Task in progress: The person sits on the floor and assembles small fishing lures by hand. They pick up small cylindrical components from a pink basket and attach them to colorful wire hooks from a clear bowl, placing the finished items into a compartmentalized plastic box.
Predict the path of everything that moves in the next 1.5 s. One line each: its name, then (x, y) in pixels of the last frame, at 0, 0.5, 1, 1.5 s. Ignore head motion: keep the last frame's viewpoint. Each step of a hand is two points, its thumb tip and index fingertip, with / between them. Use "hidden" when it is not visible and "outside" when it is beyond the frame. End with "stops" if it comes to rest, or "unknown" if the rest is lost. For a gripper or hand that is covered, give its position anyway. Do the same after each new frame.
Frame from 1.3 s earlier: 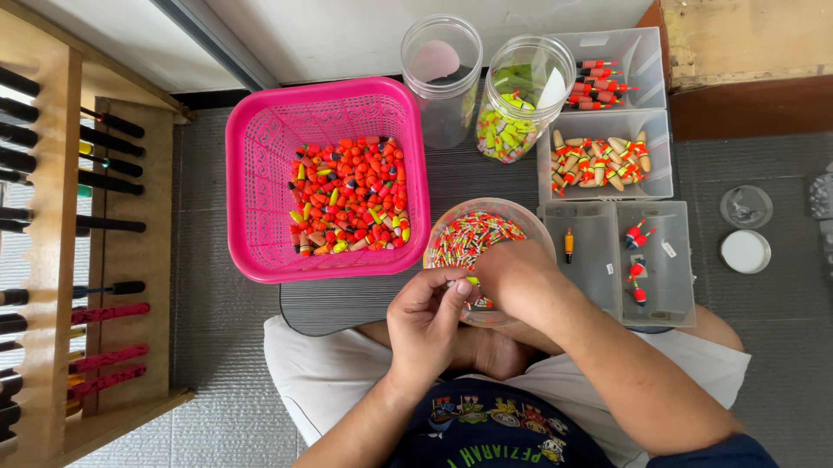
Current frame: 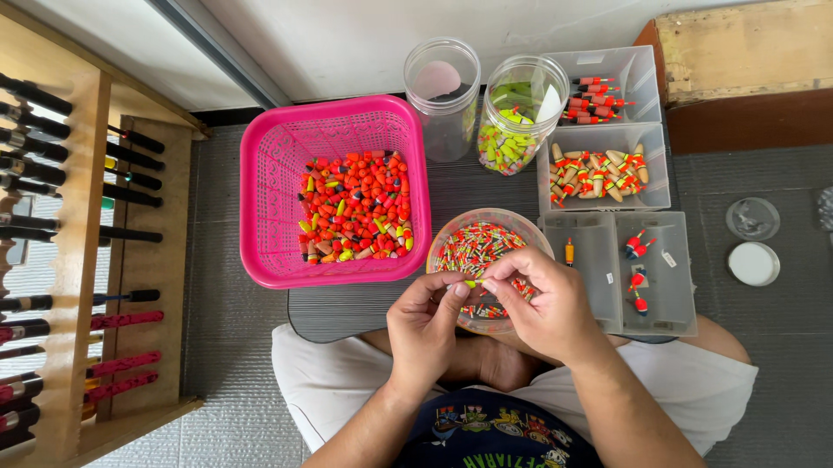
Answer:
small yellow-green lure body: (470, 283) (478, 291) (482, 284) (526, 212)
left hand: (462, 288)/(461, 277) (476, 297)/(472, 290) (475, 286)/(473, 280) (448, 346)/(439, 249)
right hand: (489, 280)/(492, 278) (489, 286)/(507, 306) (499, 284)/(488, 280) (549, 216)/(543, 214)

